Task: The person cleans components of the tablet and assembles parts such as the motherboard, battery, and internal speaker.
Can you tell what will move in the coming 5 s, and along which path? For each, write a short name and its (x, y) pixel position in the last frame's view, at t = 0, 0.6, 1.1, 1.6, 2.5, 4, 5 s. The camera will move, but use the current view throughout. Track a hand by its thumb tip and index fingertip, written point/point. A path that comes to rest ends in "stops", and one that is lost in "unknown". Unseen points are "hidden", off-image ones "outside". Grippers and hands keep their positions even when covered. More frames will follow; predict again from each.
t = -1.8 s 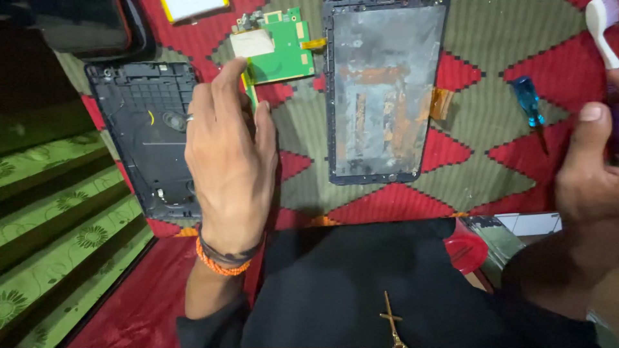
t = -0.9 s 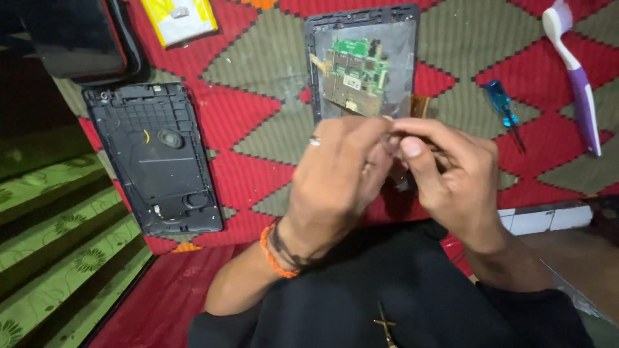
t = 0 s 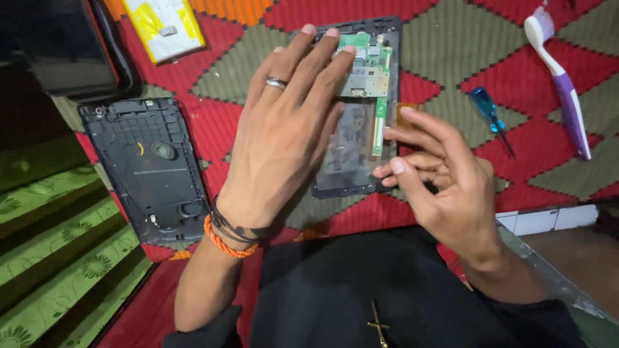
green tablet motherboard: (360, 70) (361, 52) (357, 41) (358, 37) (347, 39) (334, 45) (344, 47)
left hand: (336, 110)/(346, 48) (341, 92)/(345, 33) (337, 72)/(340, 15) (325, 79)/(339, 20) (330, 95)/(339, 36) (130, 23)/(128, 4) (208, 45)/(195, 36)
right hand: (397, 158)/(408, 109) (423, 78)/(420, 53) (383, 63)/(374, 24) (382, 55)/(375, 24) (364, 61)/(359, 22) (369, 31)/(363, 17) outside

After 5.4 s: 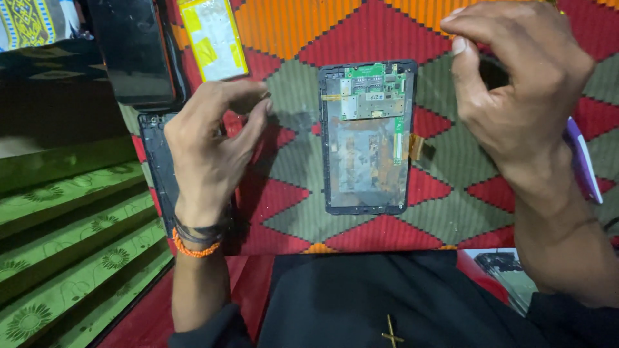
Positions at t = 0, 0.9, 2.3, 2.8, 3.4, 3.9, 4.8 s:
green tablet motherboard: (373, 96) (373, 96) (380, 69) (382, 68) (383, 72) (384, 69) (376, 68)
small silver internal speaker: hidden (335, 120) hidden hidden hidden hidden (374, 92)
left hand: (266, 103)/(260, 96) (326, 131)/(324, 109) (350, 95)/(351, 76) (350, 94)/(352, 71) (346, 94)/(347, 74) (346, 94)/(345, 72) (362, 99)/(356, 75)
right hand: (484, 53)/(465, 46) (494, 49)/(474, 41) (415, 92)/(429, 62) (406, 111)/(425, 51) (403, 111)/(417, 51) (392, 110)/(404, 41) (383, 114)/(391, 85)

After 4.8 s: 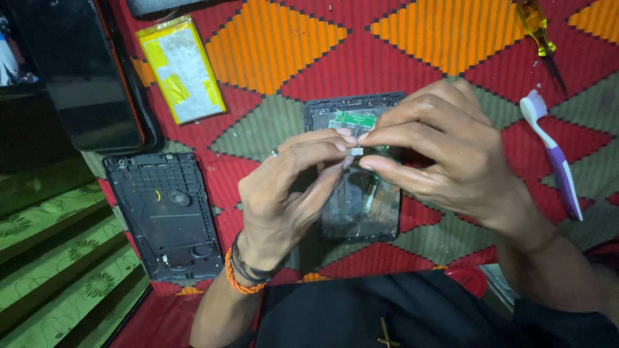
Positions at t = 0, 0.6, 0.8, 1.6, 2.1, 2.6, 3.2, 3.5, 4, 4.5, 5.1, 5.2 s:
green tablet motherboard: (358, 137) (358, 148) (358, 150) (355, 153) (357, 153) (357, 154) (360, 146) (363, 144) (359, 139) (356, 132) stops
small silver internal speaker: (356, 152) (367, 110) (356, 109) (350, 111) (350, 110) (350, 113) (350, 113) hidden hidden hidden hidden hidden
left hand: (345, 163)/(338, 148) (336, 152)/(331, 133) (334, 150)/(333, 126) (331, 152)/(329, 126) (337, 186)/(345, 136) (335, 182)/(344, 139) (341, 180)/(342, 136) (342, 177)/(342, 133) (343, 174)/(344, 142) (344, 166)/(346, 133) stops
right hand: (366, 169)/(373, 144) (378, 116)/(387, 104) (368, 117)/(373, 102) (362, 126)/(360, 112) (374, 126)/(365, 111) (380, 124)/(375, 113) (375, 177)/(387, 116) (375, 174)/(390, 112) (382, 164)/(393, 111) (383, 147)/(388, 124) (376, 153)/(370, 128) (379, 155)/(372, 131)

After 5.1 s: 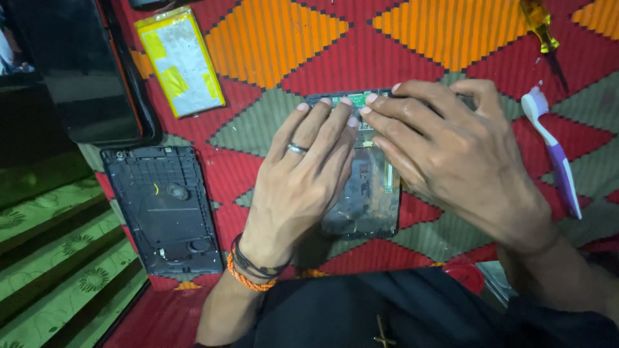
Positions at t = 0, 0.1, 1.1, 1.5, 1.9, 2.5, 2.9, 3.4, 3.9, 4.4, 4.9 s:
left hand: (349, 153)/(350, 122) (348, 151)/(349, 119) (348, 186)/(361, 153) (366, 229)/(377, 204) (363, 236)/(383, 205) (362, 235)/(383, 201) (350, 179)/(364, 145) (347, 176)/(364, 139) (320, 191)/(342, 154) (346, 176)/(388, 136) (426, 304)/(426, 190)
right hand: (378, 141)/(372, 116) (381, 144)/(374, 119) (439, 102)/(419, 103) (452, 104)/(429, 104) (447, 102)/(424, 102) (451, 106)/(427, 104) (432, 113)/(412, 107) (398, 130)/(395, 120) (399, 115)/(393, 115) (383, 259)/(379, 224) (417, 202)/(423, 136)

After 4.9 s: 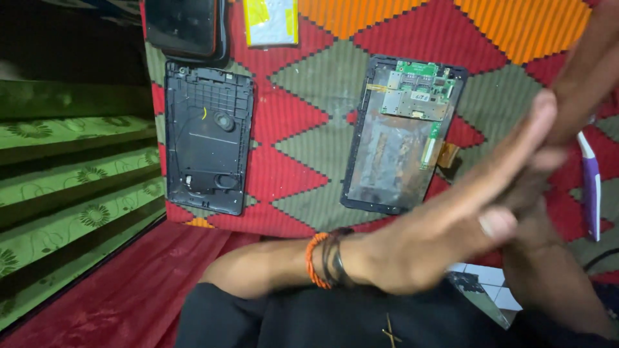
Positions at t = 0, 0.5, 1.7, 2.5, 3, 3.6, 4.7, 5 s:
yellow and silver battery: (271, 17) (271, 17) (311, 96) (394, 164) (406, 162) (401, 166) stops
left hand: (503, 227)/(510, 138) (374, 117)/(359, 85) (327, 133)/(272, 72) (407, 201)/(375, 163) (395, 166)/(392, 123) (403, 123)/(415, 94) (412, 130)/(409, 109) (414, 127)/(408, 110)
right hand: (462, 185)/(485, 122) (569, 81)/outside (520, 79)/(541, 53) (518, 85)/(527, 64) (443, 122)/(457, 110) (432, 137)/(444, 120) (429, 132)/(439, 114) (430, 135)/(437, 118)

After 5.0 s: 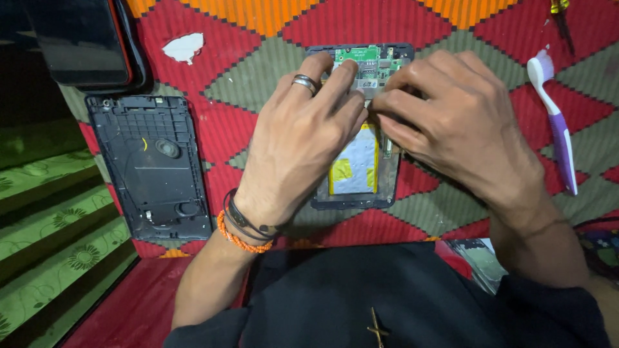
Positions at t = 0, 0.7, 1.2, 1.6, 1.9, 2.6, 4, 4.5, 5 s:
left hand: (362, 114)/(352, 97) (361, 114)/(352, 94) (348, 120)/(354, 93) (348, 117)/(352, 95) (357, 116)/(351, 98) (358, 116)/(352, 97) (353, 119)/(360, 84) (349, 181)/(349, 115) (345, 192)/(348, 133)
right hand: (381, 118)/(383, 99) (378, 120)/(387, 102) (380, 120)/(391, 104) (382, 121)/(392, 107) (379, 119)/(395, 105) (383, 117)/(391, 98) (412, 78)/(406, 74) (406, 83)/(400, 77) (397, 90)/(395, 83)

